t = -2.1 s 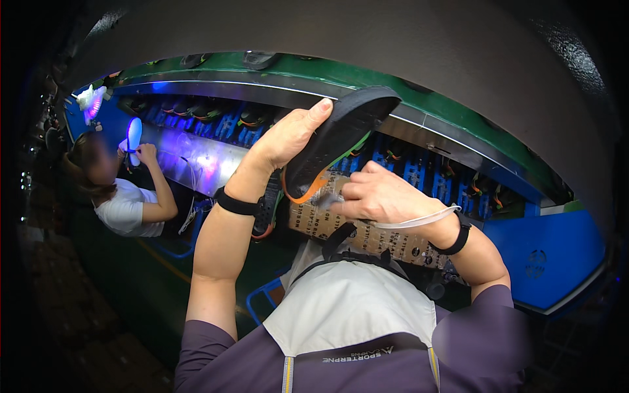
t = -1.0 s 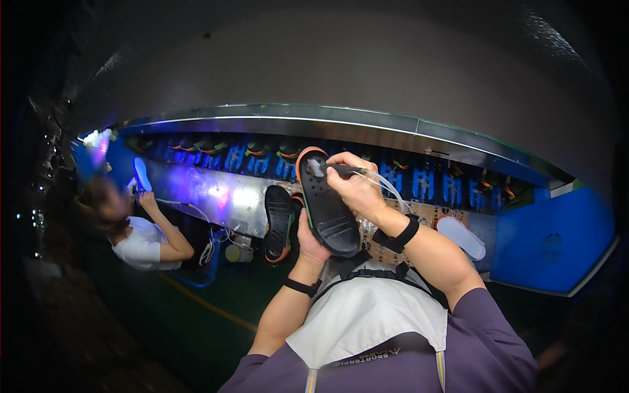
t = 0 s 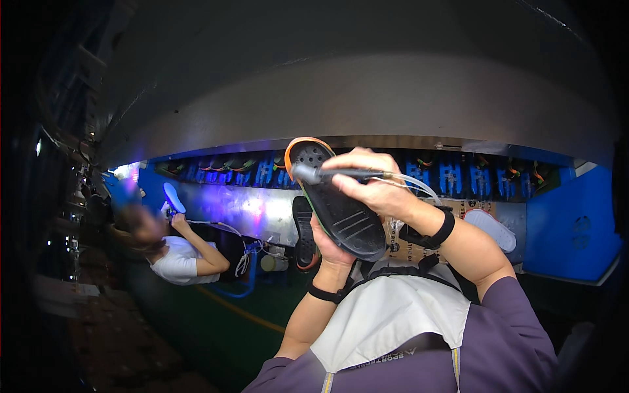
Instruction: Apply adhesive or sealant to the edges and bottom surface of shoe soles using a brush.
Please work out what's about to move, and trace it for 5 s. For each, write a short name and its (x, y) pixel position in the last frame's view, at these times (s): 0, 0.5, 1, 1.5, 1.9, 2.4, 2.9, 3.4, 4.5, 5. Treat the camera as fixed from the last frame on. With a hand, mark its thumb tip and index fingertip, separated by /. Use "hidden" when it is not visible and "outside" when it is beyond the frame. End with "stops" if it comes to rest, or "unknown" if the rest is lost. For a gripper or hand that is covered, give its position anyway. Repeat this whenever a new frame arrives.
glue brush with feed tube: (334, 174) (332, 231) (338, 243) (349, 242) (361, 242) (359, 246) (375, 149) (375, 173) (378, 212) (388, 189)
black sole with orange heel: (336, 199) (310, 191) (287, 189) (272, 182) (290, 173) (341, 174) (345, 190) (345, 193) (306, 206) (308, 213)
left hand: (311, 208)/(338, 188) (296, 215)/(324, 190) (269, 214)/(305, 181) (246, 208)/(301, 170) (250, 193)/(316, 164) (307, 171)/(336, 169) (315, 189)/(359, 184) (319, 210)/(354, 191) (306, 232)/(308, 201) (293, 225)/(318, 207)
right hand: (334, 191)/(326, 177) (333, 234)/(321, 224) (340, 248)/(323, 237) (358, 253)/(337, 241) (371, 257)/(349, 244) (370, 245)/(346, 240) (373, 166)/(364, 147) (379, 183)/(370, 172) (378, 214)/(372, 207) (393, 192)/(388, 185)

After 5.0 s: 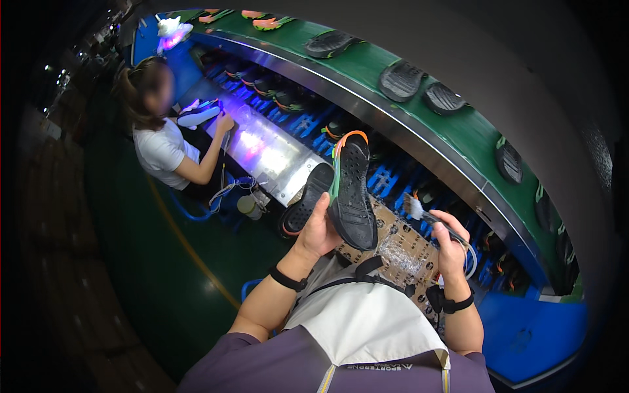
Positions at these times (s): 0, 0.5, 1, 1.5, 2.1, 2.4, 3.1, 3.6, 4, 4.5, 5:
glue brush with feed tube: (430, 217) (428, 224) (423, 221) (425, 222) (420, 220) (420, 219) (418, 221) (420, 221) (415, 214) (404, 200) (407, 203)
black sole with orange heel: (352, 191) (323, 198) (311, 191) (312, 170) (292, 172) (291, 176) (283, 172) stops
black sole with orange heel: (329, 44) (329, 44) (329, 44) (329, 44) (329, 44) (329, 44) (329, 44) (343, 40) (320, 29) (308, 39) (308, 39)
left hand: (327, 193)/(357, 189) (292, 199)/(336, 193) (276, 193)/(316, 185) (271, 165)/(318, 159) (264, 165)/(293, 165) (255, 180)/(280, 181) (282, 176)/(275, 170) (344, 61)/(332, 48) (328, 49)/(313, 39) (304, 27)/(296, 21) (276, 35)/(282, 32)
right hand: (435, 223)/(431, 213) (431, 229)/(429, 222) (424, 224)/(424, 217) (428, 228)/(428, 221) (423, 222)/(422, 217) (423, 223)/(422, 218) (420, 223)/(419, 217) (422, 225)/(423, 220) (419, 217)/(418, 214) (407, 202)/(407, 200) (412, 207)/(411, 204)

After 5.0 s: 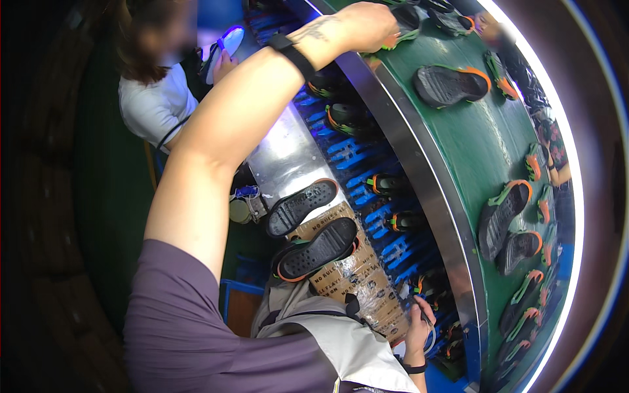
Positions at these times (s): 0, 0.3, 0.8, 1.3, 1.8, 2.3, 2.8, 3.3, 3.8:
glue brush with feed tube: (413, 299) (412, 303) (415, 317) (425, 323) (435, 315) (429, 337) (423, 331) (420, 349) (406, 376)
black sole with orange heel: (401, 25) (375, 38) (336, 167) (389, 289) (395, 310) (402, 304) (398, 317) (398, 310) (407, 304)
left hand: (385, 37)/(393, 36) (385, 43)/(352, 32) (332, 163)/(346, 157) (360, 257)/(401, 261) (377, 280)/(408, 278) (380, 272)/(417, 278) (385, 284)/(415, 282) (371, 272)/(428, 275) (374, 269)/(437, 277)
right hand: (415, 306)/(415, 299) (415, 310)/(415, 302) (415, 320)/(416, 313) (423, 328)/(425, 315) (430, 321)/(435, 307) (419, 342)/(425, 328) (413, 335)/(422, 328) (409, 351)/(419, 348) (386, 385)/(399, 380)

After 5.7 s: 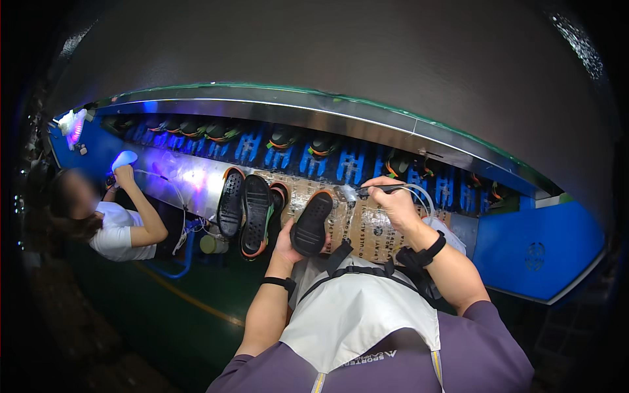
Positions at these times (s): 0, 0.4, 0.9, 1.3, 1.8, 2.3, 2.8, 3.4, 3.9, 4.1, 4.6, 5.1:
glue brush with feed tube: (371, 190) (334, 166) (309, 197) (306, 151) (290, 206) (299, 235) (314, 242) (334, 256) (335, 233) (339, 228) (334, 225) (343, 143)
black sole with orange heel: (313, 223) (302, 192) (289, 180) (299, 185) (276, 182) (251, 167) (229, 171) (232, 154) (301, 145) (318, 148) (317, 151) (309, 176)
left hand: (291, 216)/(321, 218) (273, 196)/(311, 183) (269, 193)/(299, 175) (269, 192)/(297, 171) (253, 204)/(286, 176) (240, 198)/(276, 170) (203, 203)/(262, 156) (192, 189)/(268, 145) (252, 148)/(308, 142) (278, 144)/(314, 148) (276, 143)/(316, 147) (271, 178)/(320, 170)
right hand: (368, 191)/(364, 187) (327, 167)/(323, 163) (300, 203)/(298, 192) (297, 168)/(292, 147) (290, 210)/(280, 198) (298, 239)/(280, 227) (313, 255)/(291, 241) (339, 266)/(314, 255) (348, 243)/(325, 235) (349, 244)/(321, 236) (336, 248)/(318, 232) (341, 165)/(331, 141)

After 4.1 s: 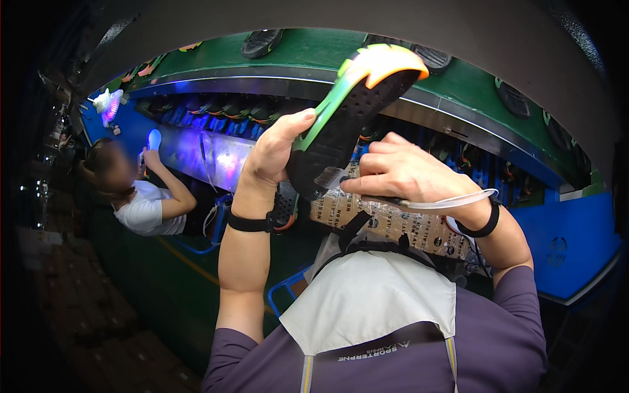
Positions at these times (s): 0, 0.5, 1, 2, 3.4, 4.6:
glue brush with feed tube: (364, 192) (359, 188) (368, 112) (373, 150) (397, 178) (410, 169)
black sole with orange heel: (346, 118) (345, 121) (339, 146) (321, 150) (225, 93) hidden
left hand: (309, 111)/(343, 119) (306, 112)/(344, 119) (301, 148)/(348, 142) (299, 174)/(315, 143) (195, 105)/(242, 80) (205, 46)/(199, 44)
right hand: (373, 209)/(346, 199) (360, 212)/(343, 194) (367, 133)/(357, 108) (369, 154)/(364, 144) (395, 182)/(392, 175) (412, 176)/(411, 168)

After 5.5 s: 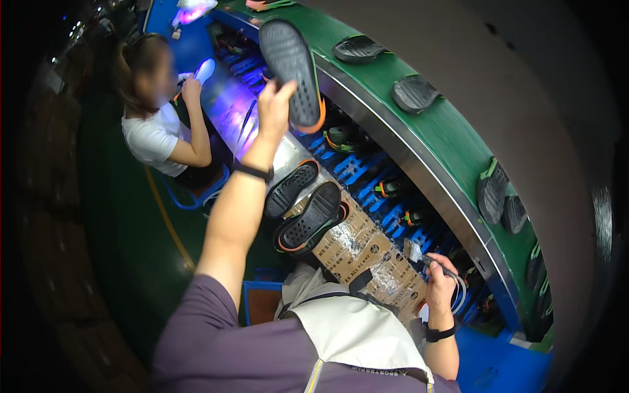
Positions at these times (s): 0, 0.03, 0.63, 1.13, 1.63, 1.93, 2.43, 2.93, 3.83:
glue brush with feed tube: (429, 261) (431, 260) (413, 222) (421, 219) (410, 272) (420, 235) (421, 243) (403, 278) (408, 270)
black sole with orange heel: (292, 75) (297, 86) (375, 228) (387, 235) (381, 217) (388, 239) (380, 228) (361, 194) (425, 196)
left hand: (293, 77)/(295, 74) (296, 90)/(302, 86) (341, 197)/(382, 201) (360, 204)/(392, 201) (355, 192)/(394, 195) (361, 210)/(393, 205) (350, 192)/(388, 191) (330, 169)/(393, 180) (413, 137)/(441, 155)
right hand: (431, 264)/(429, 256) (432, 263)/(430, 255) (412, 229)/(409, 216) (416, 224)/(416, 209) (408, 279)/(405, 266) (412, 242)/(416, 224) (412, 252)/(418, 234) (390, 288)/(397, 273) (405, 277)/(404, 260)

